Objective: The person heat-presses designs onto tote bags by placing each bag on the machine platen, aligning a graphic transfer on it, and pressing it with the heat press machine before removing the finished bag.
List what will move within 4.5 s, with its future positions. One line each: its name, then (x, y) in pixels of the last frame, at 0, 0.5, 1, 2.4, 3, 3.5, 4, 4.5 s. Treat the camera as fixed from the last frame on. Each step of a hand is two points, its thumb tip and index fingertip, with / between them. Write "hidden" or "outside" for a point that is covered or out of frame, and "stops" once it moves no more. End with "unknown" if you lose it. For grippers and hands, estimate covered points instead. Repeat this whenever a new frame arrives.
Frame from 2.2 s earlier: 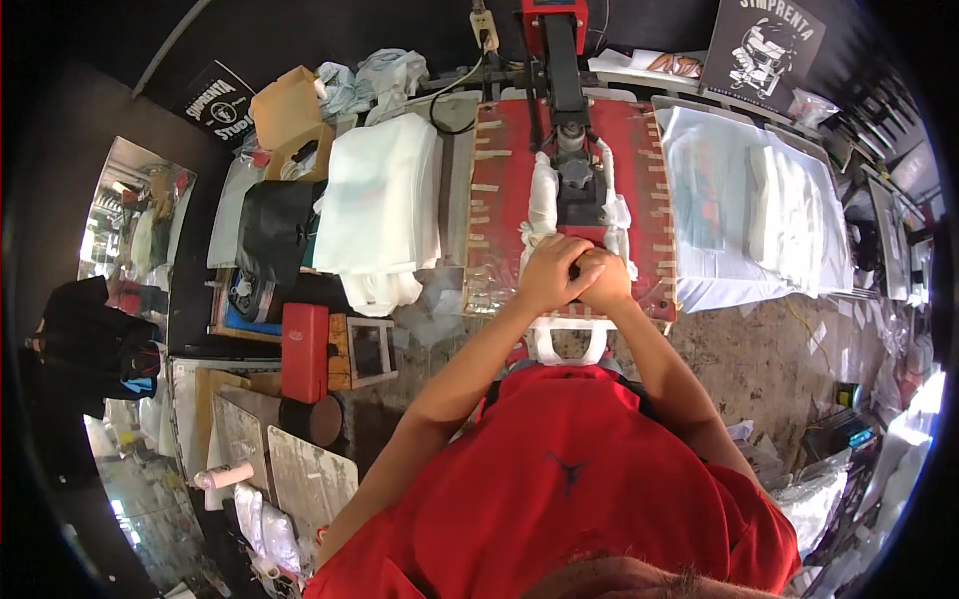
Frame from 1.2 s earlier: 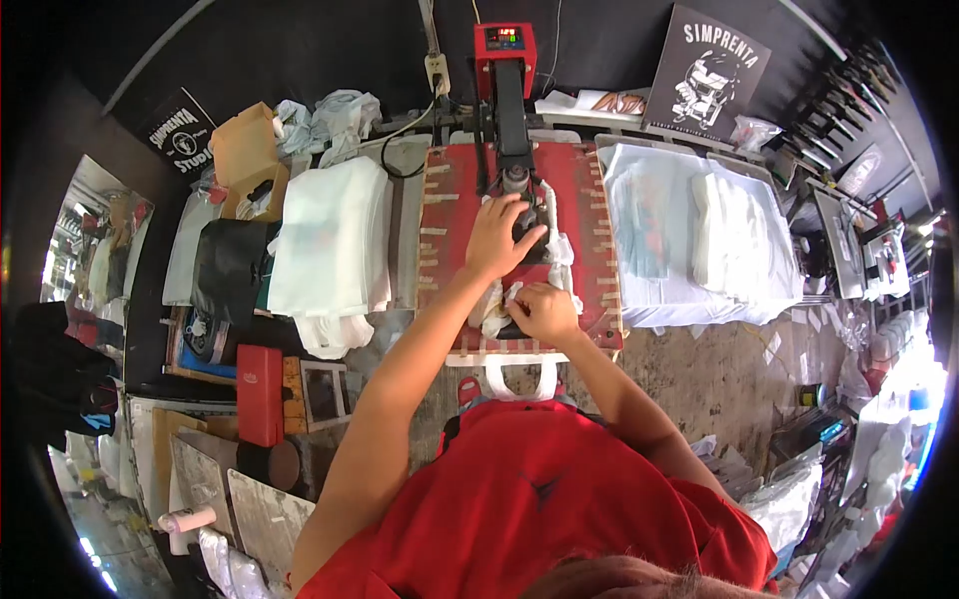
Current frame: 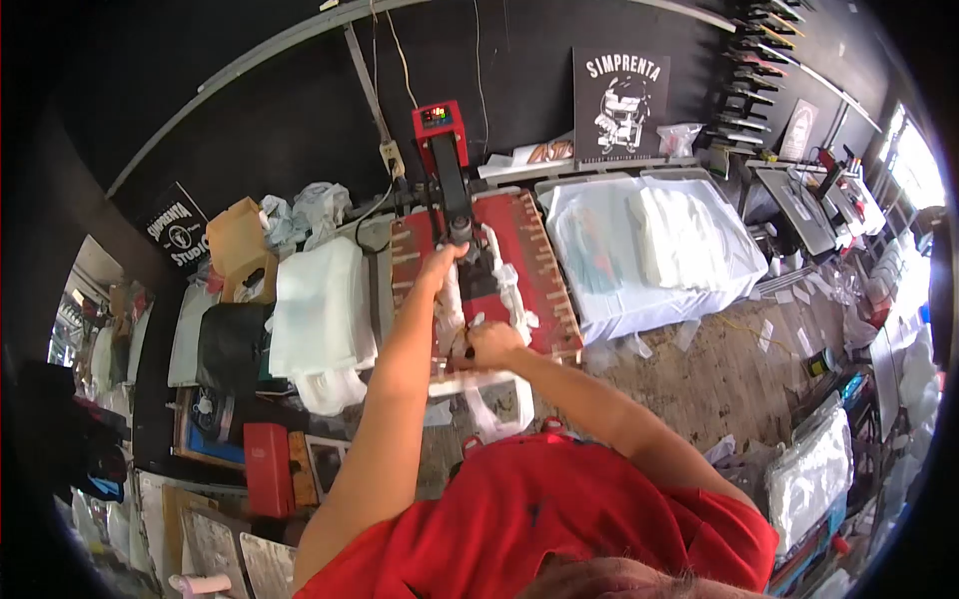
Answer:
red heat press upper platen with lever handle: (482, 285) (469, 265) (478, 276) (467, 276) stops
left hand: (465, 243)/(451, 251) (466, 243)/(452, 254) (466, 242)/(458, 251) (310, 353)/(320, 366) (309, 336)/(328, 341) (459, 381)/(456, 374) (545, 388)/(529, 340) (540, 370)/(524, 336)
right hand: (457, 363)/(478, 340) (451, 358)/(473, 340) (456, 362)/(476, 340) (491, 420)/(497, 421) (525, 397)/(532, 398) (539, 355)/(555, 341) (550, 345)/(557, 341) (551, 344)/(557, 344)

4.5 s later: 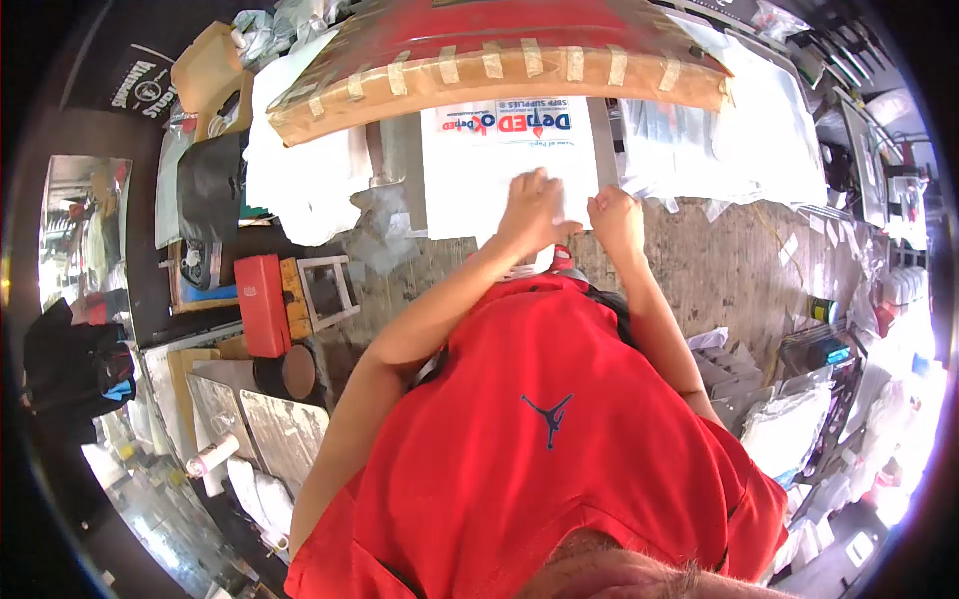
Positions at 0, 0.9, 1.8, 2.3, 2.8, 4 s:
white tote bag with printed logo: (506, 157) (506, 157) (219, 241) (228, 168) (249, 137) (282, 121)
left hand: (575, 230)/(562, 182) (579, 238)/(559, 165) (200, 321)/(204, 299) (221, 224)/(232, 209) (261, 204)/(259, 213) (270, 126)/(247, 135)
right hand: (594, 198)/(601, 200) (576, 180)/(581, 179) (391, 138)/(392, 123) (286, 56)/(299, 42) (314, 51)/(333, 18) (318, 100)/(352, 67)

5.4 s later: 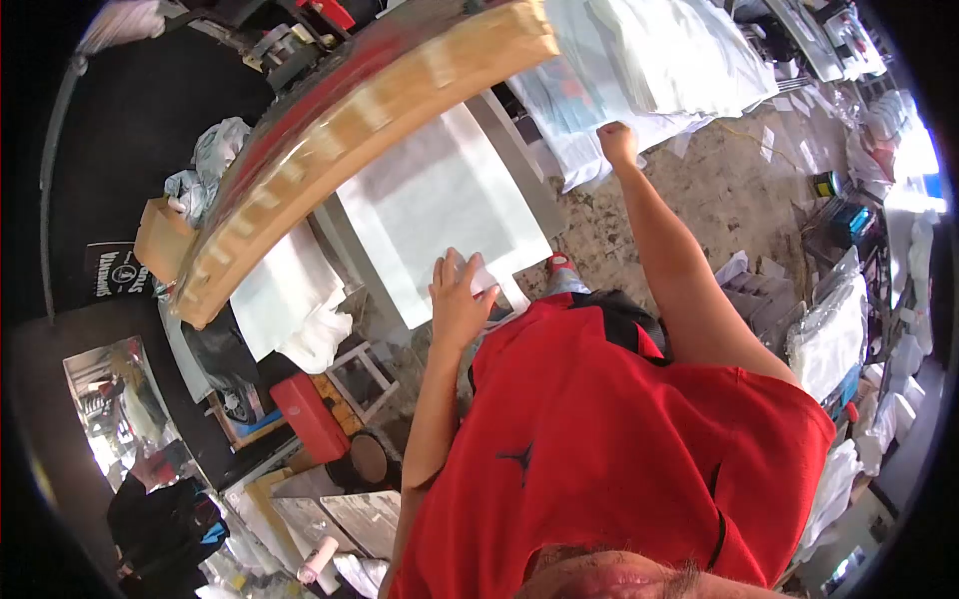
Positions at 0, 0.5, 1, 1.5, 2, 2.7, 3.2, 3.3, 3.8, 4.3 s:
clear DepED logo transfer film: (562, 82) (565, 78) (446, 177) (417, 220) (446, 253) (447, 256) (430, 256) (424, 262) (463, 273) (469, 258)
translucent film sheet: hidden hidden hidden hidden hidden (459, 267) (579, 82) (575, 79) hidden hidden
left hand: (493, 284)/(478, 252) (496, 280)/(476, 249) (437, 218)/(440, 211) (463, 261)/(443, 243) (448, 260)/(453, 244) (441, 264)/(455, 253) (384, 272)/(388, 268) (383, 286)/(386, 282) (466, 290)/(461, 277) (438, 264)/(455, 249)
right hand: (596, 124)/(602, 127) (594, 110)/(607, 110) (482, 176)/(479, 162) (481, 237)/(484, 228) (459, 262)/(462, 248) (456, 288)/(462, 254) (613, 101)/(620, 94) (608, 87)/(612, 85) (467, 279)/(473, 251) (490, 277)/(486, 261)

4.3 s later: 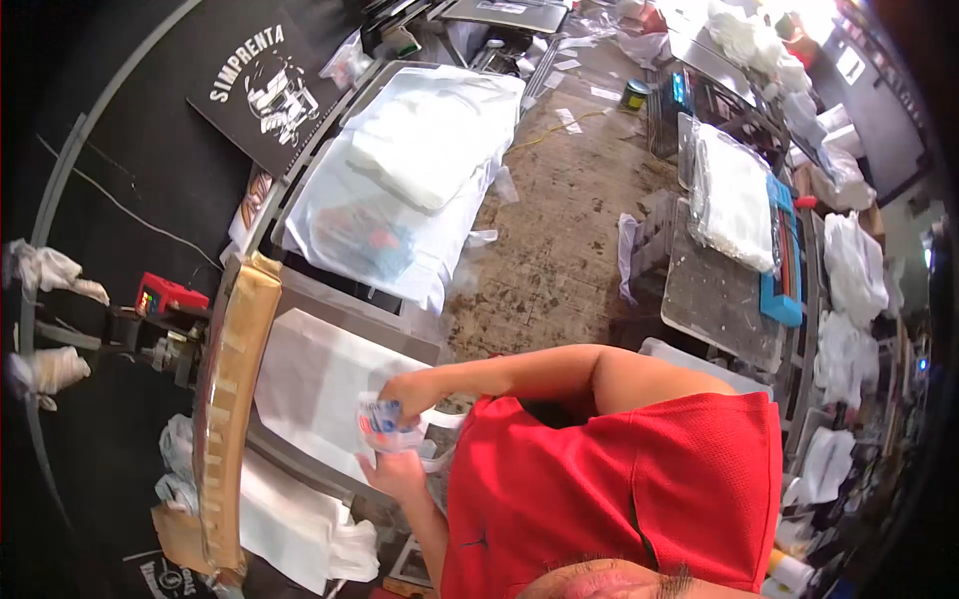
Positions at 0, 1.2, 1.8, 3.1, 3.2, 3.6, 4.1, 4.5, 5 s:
clear DepED logo transfer film: (387, 422) (336, 399) (340, 394) (335, 402) stops
left hand: (365, 442)/(371, 424) (375, 418)/(341, 417) unknown
right hand: (406, 425)/(397, 416) (343, 358)/(334, 343) (344, 360)/(335, 346) (386, 411)/(366, 375) unknown

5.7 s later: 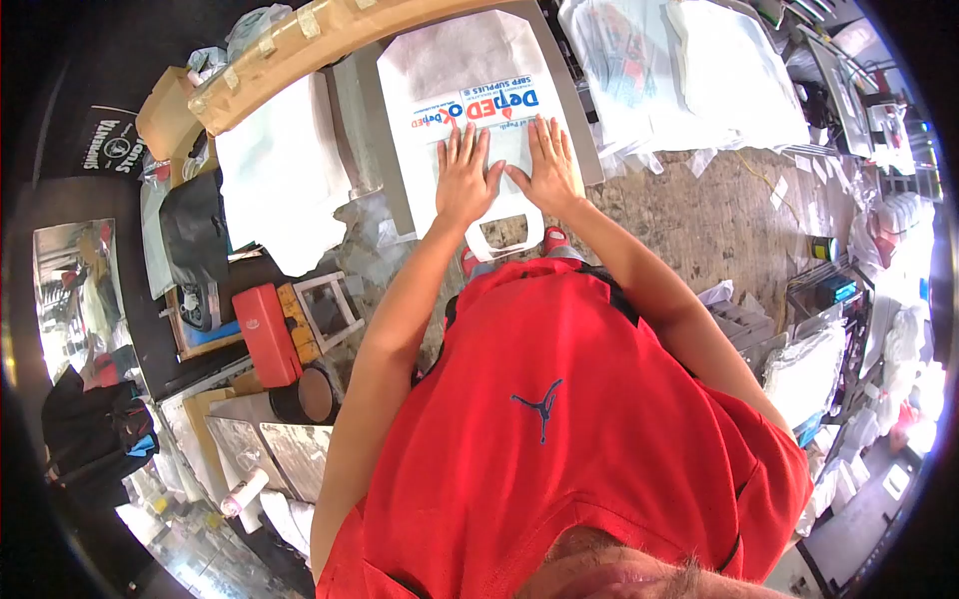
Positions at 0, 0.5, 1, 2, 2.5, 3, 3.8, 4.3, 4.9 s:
red heat press upper platen with lever handle: (337, 30) (337, 30) (337, 30) (337, 30) hidden hidden (472, 102) (470, 91) (469, 87)

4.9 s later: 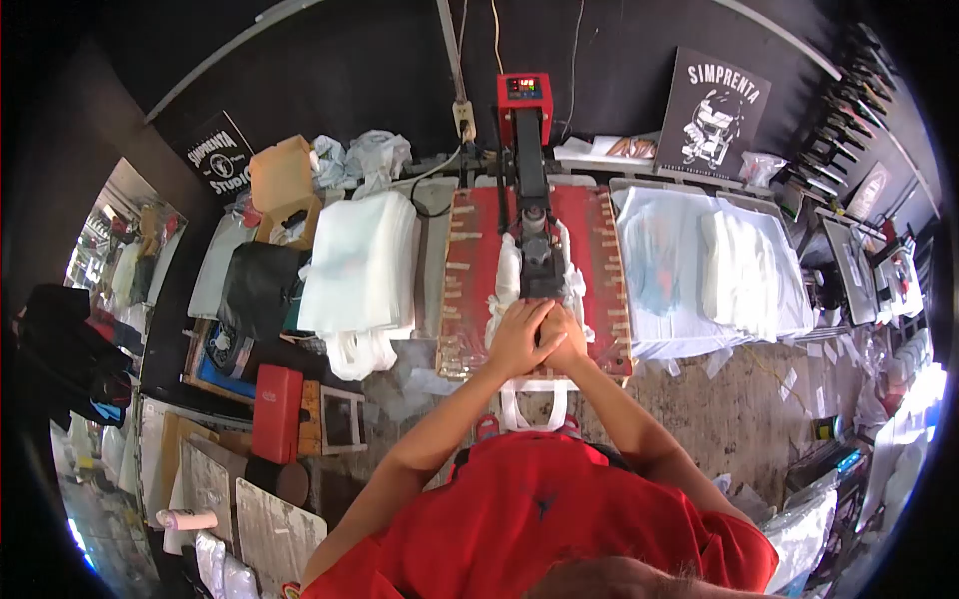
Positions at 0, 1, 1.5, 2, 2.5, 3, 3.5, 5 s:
right hand: (533, 333)/(536, 313) (534, 333)/(540, 326) stops

